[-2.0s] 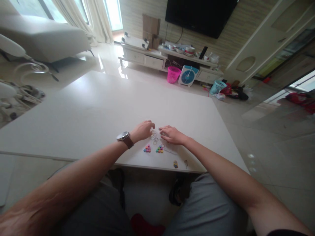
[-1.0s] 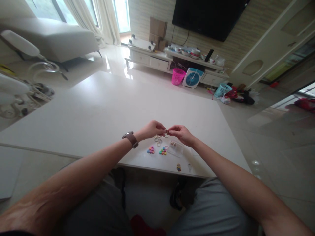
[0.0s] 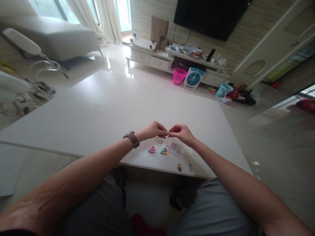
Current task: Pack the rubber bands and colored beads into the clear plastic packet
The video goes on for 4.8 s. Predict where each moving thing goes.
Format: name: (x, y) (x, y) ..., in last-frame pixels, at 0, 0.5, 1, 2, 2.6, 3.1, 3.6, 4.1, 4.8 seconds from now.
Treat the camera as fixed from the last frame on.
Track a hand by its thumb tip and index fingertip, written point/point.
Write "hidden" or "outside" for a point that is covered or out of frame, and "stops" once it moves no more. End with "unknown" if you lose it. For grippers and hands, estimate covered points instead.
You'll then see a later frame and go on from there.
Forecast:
small rubber band: (168, 133) (179, 148) hidden hidden hidden hidden hidden hidden hidden
small rubber band: (161, 141) (161, 141) (161, 141) (161, 141) (161, 141) (161, 141) (165, 139) (169, 138) (172, 138)
left hand: (170, 134)/(168, 134) (160, 133)/(160, 133) (157, 140)/(160, 136) (157, 135)/(157, 137) (156, 137)/(157, 138) (160, 137)/(160, 138) (161, 139)/(160, 141) (167, 137)/(167, 139) (172, 137)/(171, 139)
right hand: (169, 134)/(170, 133) (183, 149)/(181, 151) (181, 146)/(178, 146) (176, 144)/(173, 144) (175, 144)/(173, 144) (175, 144)/(173, 145) (176, 144)/(173, 144) (171, 137)/(172, 142) (171, 139)/(172, 141)

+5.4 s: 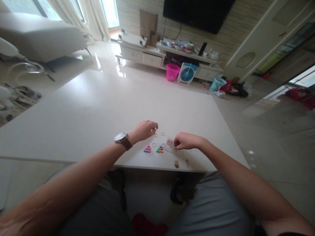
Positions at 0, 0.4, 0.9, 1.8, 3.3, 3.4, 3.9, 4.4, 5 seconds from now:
small rubber band: (162, 134) (162, 134) (162, 134) (162, 133) (161, 129) (162, 129) (161, 129) (176, 145) hidden
small rubber band: (154, 145) (154, 145) (154, 144) (154, 132) (161, 130) (161, 130) (161, 130) (176, 146) hidden
small rubber band: (163, 145) (163, 145) (163, 144) (164, 132) (162, 130) (162, 130) (162, 130) (176, 145) hidden
left hand: (154, 130)/(157, 130) (154, 135)/(156, 137) (154, 139)/(154, 142) (151, 131)/(154, 132) (163, 130)/(160, 131) (163, 129)/(161, 130) (163, 131)/(161, 128) (160, 134)/(161, 131) (159, 133)/(160, 132)
right hand: (178, 148)/(177, 151) (178, 147)/(174, 146) (164, 143)/(164, 143) (165, 133)/(166, 134) (162, 130)/(162, 130) (162, 130)/(162, 130) (161, 130)/(161, 129) (178, 145)/(177, 145) (181, 148)/(178, 149)

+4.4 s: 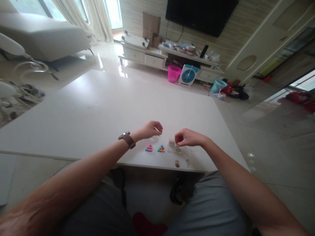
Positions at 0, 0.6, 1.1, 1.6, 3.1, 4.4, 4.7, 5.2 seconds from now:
clear plastic box: (174, 146) (174, 146) (174, 146) (175, 145) (171, 139) (159, 136) stops
blue bead: (161, 146) (161, 146) (161, 146) (161, 146) (161, 146) hidden hidden (165, 135)
left hand: (162, 134)/(162, 131) (160, 134)/(161, 132) (161, 133)/(161, 132) (159, 135)/(160, 134) (160, 148)/(163, 146) (156, 142)/(159, 133) stops
right hand: (179, 145)/(177, 145) (181, 148)/(179, 150) (180, 150)/(180, 150) (184, 150)/(178, 140) (175, 146)/(169, 134) (163, 146)/(164, 148) (163, 144)/(164, 146) (167, 135)/(167, 137)

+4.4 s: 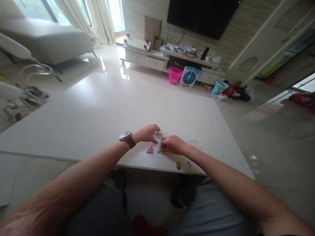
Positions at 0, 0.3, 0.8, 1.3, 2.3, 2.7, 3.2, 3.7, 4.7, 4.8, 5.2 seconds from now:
magenta bead: (164, 151) (164, 151) (164, 151) (164, 151) (164, 151) (164, 151) (164, 151) (163, 150) (166, 137) stops
right hand: (164, 148)/(165, 150) (164, 146)/(165, 148) (168, 137)/(168, 139) (168, 136)/(167, 138) (166, 140)/(164, 140) (167, 140)/(166, 139) (167, 148)/(166, 149) (163, 152)/(163, 153) (168, 137)/(166, 138) stops

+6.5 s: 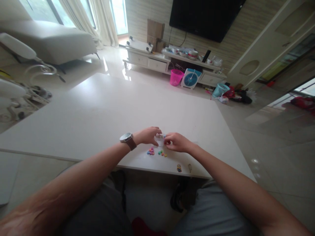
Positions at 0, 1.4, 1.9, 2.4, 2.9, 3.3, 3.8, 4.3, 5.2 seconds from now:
green bead: (161, 151) (168, 135) (167, 137) (167, 137) (167, 137) (167, 137) (167, 137) (167, 137) hidden
yellow bead: (166, 156) (166, 156) (166, 156) (166, 154) (168, 139) (168, 139) (168, 139) hidden hidden
orange bead: (163, 155) (163, 155) (163, 155) (163, 155) (163, 155) (163, 155) (163, 155) (163, 153) (169, 137)
right hand: (167, 145)/(166, 147) (167, 137)/(168, 139) (170, 148)/(168, 149) (171, 150)/(169, 153) (170, 138)/(170, 139) (171, 138)/(169, 140) (171, 139)/(170, 140) (166, 153)/(166, 156) (170, 136)/(170, 137)

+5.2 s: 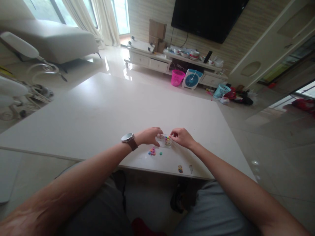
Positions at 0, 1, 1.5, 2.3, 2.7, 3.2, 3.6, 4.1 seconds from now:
clear plastic box: (165, 140) (165, 140) (163, 140) (165, 141) (165, 141) (166, 140) (169, 147) (169, 149)
mint green bead: (161, 153) (161, 153) (161, 152) (168, 139) (168, 139) hidden hidden hidden
pink bead: (153, 149) (153, 149) (153, 149) (153, 149) (153, 149) (153, 149) (154, 148) (160, 144)
left hand: (158, 146)/(163, 137) (158, 145)/(162, 138) (159, 146)/(163, 139) (159, 145)/(163, 138) (159, 146)/(163, 137) (160, 145)/(164, 135) (154, 147)/(156, 147) (155, 146)/(160, 147)
right hand: (171, 137)/(171, 138) (171, 138)/(170, 139) (164, 153)/(163, 155) (172, 138)/(170, 140) (171, 139)/(169, 138) (170, 147)/(165, 136) (175, 154)/(168, 143) (172, 156)/(166, 144)

